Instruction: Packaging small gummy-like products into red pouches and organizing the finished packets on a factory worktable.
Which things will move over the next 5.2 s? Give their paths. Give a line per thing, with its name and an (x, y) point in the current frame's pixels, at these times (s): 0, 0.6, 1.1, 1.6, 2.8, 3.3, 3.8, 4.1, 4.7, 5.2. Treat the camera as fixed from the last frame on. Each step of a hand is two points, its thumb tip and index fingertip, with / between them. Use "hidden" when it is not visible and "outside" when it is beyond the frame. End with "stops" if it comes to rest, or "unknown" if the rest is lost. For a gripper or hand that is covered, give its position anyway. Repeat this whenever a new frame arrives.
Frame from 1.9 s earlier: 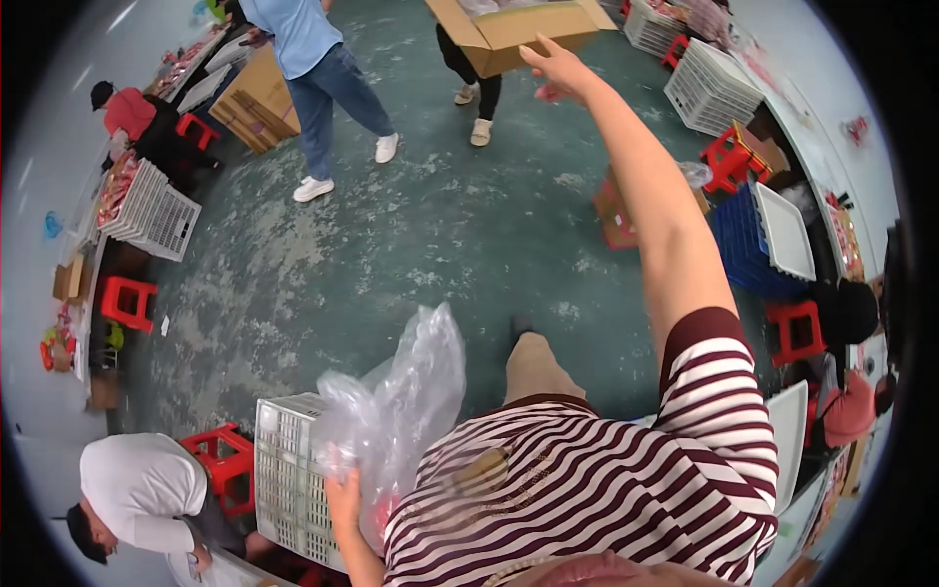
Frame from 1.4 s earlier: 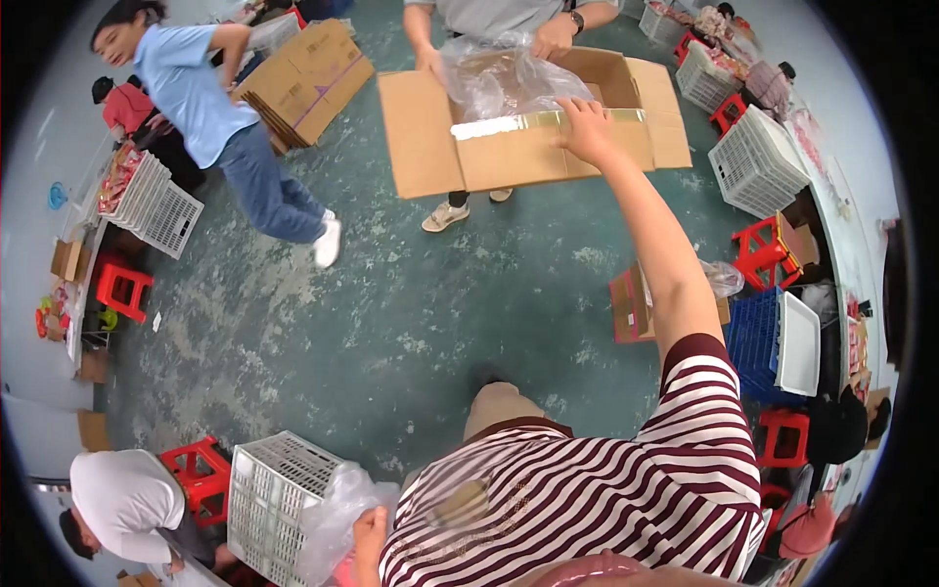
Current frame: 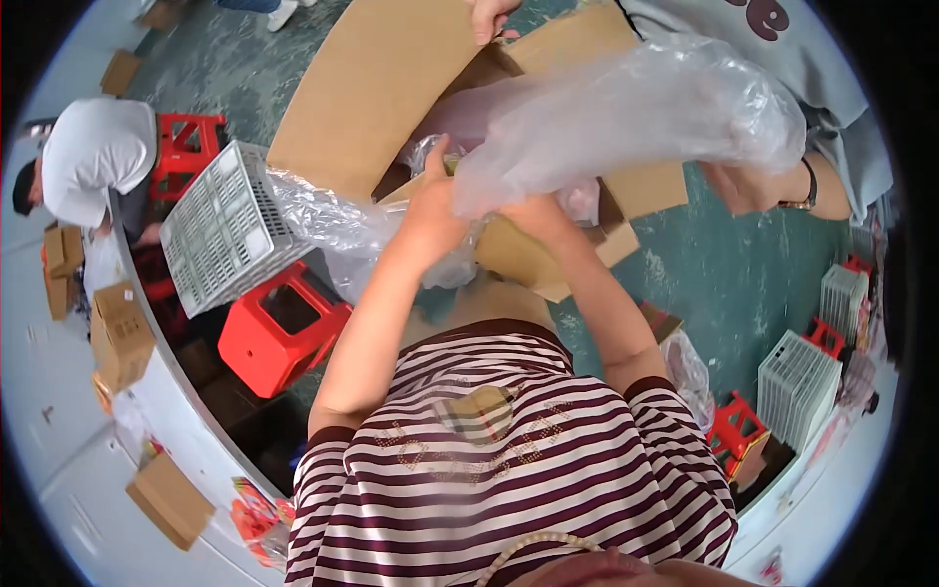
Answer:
empty clear plastic bag: (357, 239) (378, 299) (370, 346) (309, 372) (265, 394) (309, 420) (315, 427) (299, 431) (290, 423) (267, 430)
clear plastic bag of red gummies: (587, 139) (499, 132) (530, 62) (243, 314) (135, 300) (148, 368) (177, 412) (187, 416) stops
left hand: (480, 204)/(492, 179) (360, 385)/(347, 366) (377, 438)/(368, 428) (264, 428)/(228, 433) (265, 417)/(238, 408) (297, 444)/(307, 445) (294, 462)/(303, 459) (277, 468)/(284, 466) (271, 459)/(273, 450) (215, 476)/(213, 451)
right hand: (476, 209)/(478, 168) (562, 52)/(560, 11) outside (145, 201)/(130, 112) (88, 285)/(99, 298) (49, 366)/(55, 371) (132, 428)/(132, 411) (144, 460)/(142, 450) (147, 480)/(130, 471) (246, 438)/(247, 433)

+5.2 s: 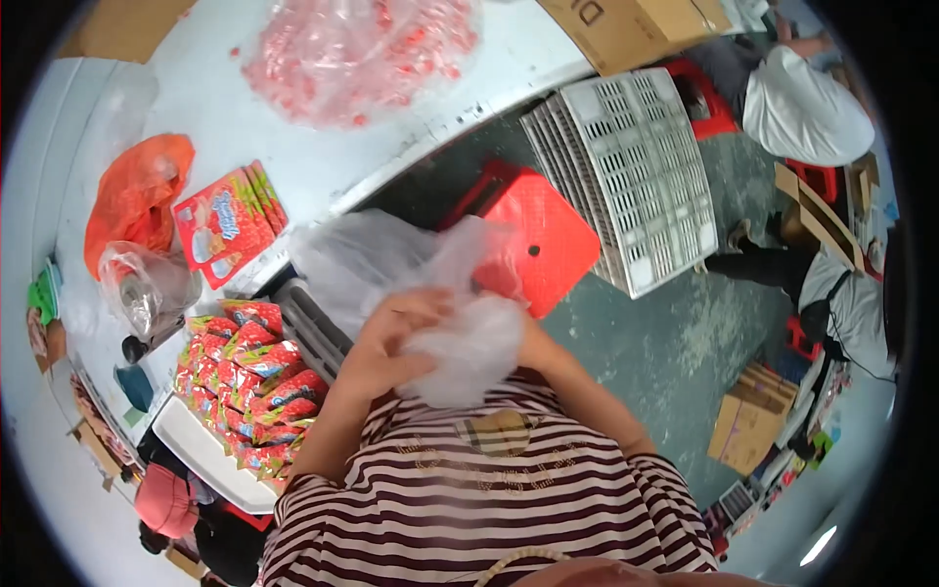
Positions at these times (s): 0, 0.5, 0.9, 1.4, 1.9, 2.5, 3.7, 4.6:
empty clear plastic bag: (418, 293) (397, 237) (222, 248) outside outside stops
clear plastic bag of red gummies: (364, 51) (364, 51) (364, 51) (364, 51) (364, 51) (364, 51) (349, 64) (380, 53)
left hand: (436, 372)/(444, 297) (368, 281)/(373, 251) (155, 272)/(148, 249) (119, 65)/(112, 62) outside unknown
right hand: (464, 341)/(450, 314) (499, 123)/(507, 93) (469, 83)/(498, 64) unknown

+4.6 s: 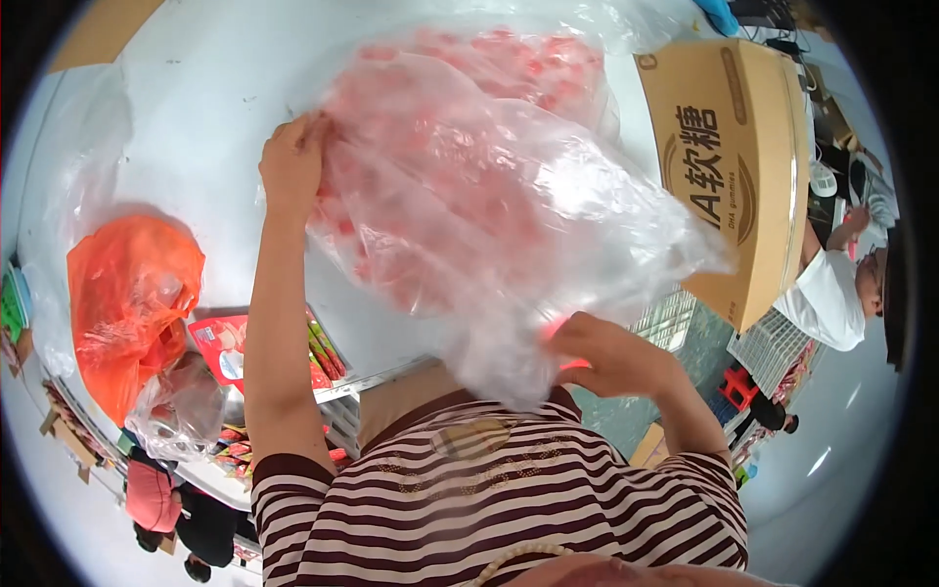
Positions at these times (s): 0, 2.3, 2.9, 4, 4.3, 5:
clear plastic bag of red gummies: (469, 183) (470, 133) (475, 144) (473, 110) stops
red plastic stool: (546, 344) (546, 344) (546, 344) (566, 330) hidden hidden
wrapped red gummy: hidden (285, 198) (285, 198) (271, 202) (281, 218) (305, 252)
left hand: (319, 133)/(314, 114) (214, 8)/(216, 7) (384, 193)/(357, 112) (312, 202)/(313, 180) (287, 202)/(272, 174) (422, 309)/(422, 324)
right hand: (574, 353)/(555, 335) (477, 75)/(481, 10) (513, 80)/(496, 27) (542, 332)/(544, 328) unknown

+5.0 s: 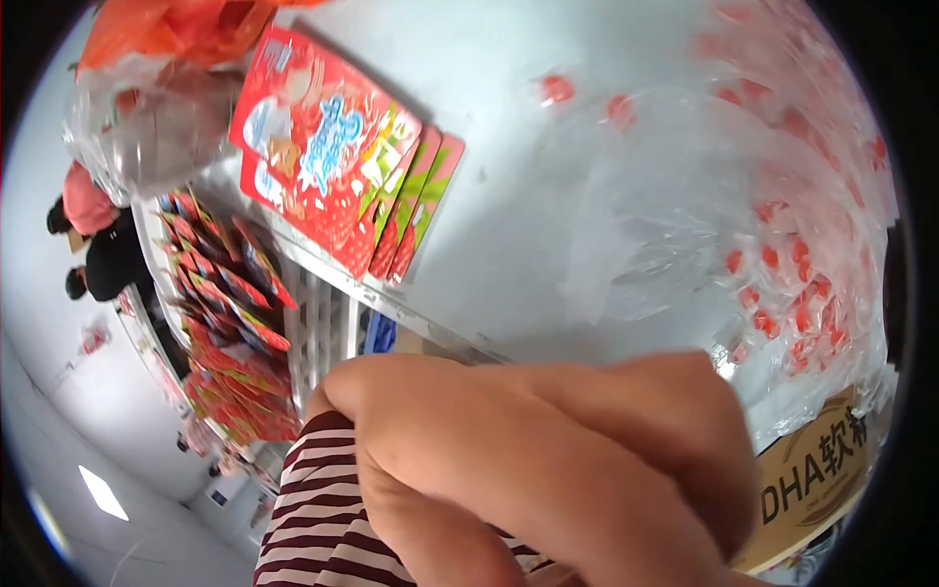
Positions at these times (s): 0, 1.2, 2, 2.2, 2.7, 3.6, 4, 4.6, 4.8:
red printed pouch: (320, 147) (278, 161) (525, 318) (587, 312) (563, 311) (556, 251) stops
wrapped red gummy: hidden (738, 356) (738, 356) (738, 356) (738, 356) (738, 356) (695, 392) (681, 387) (681, 387)
wrapped red gummy: hidden hidden hidden hidden hidden (766, 354) (766, 354) (740, 375) (732, 381)
left hand: (725, 387)/(666, 389) (315, 207)/(304, 185) (571, 386)/(546, 392) (560, 386)/(556, 393) (570, 373)/(582, 364) (552, 291)/(555, 286) stops
right hand: (590, 373)/(591, 359) (636, 422)/(641, 406) (587, 384)/(571, 363) (623, 366)/(619, 348) (681, 369)/(702, 351) (763, 388)/(783, 378) (701, 378)/(728, 371) (734, 368)/(759, 361) (772, 335)/(795, 324)

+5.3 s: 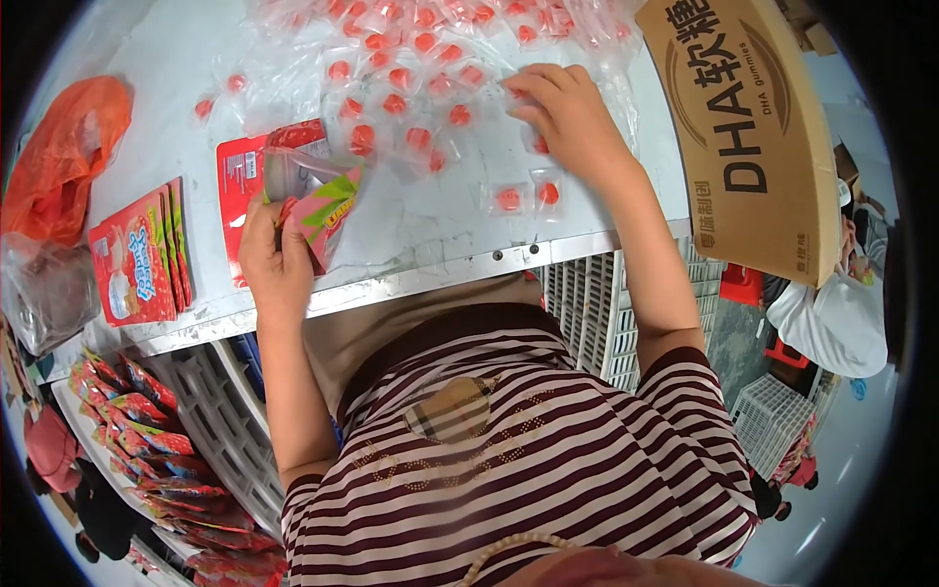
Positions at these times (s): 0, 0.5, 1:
right hand: (521, 110)/(512, 84) (461, 110)/(470, 72) (441, 94)/(445, 66)

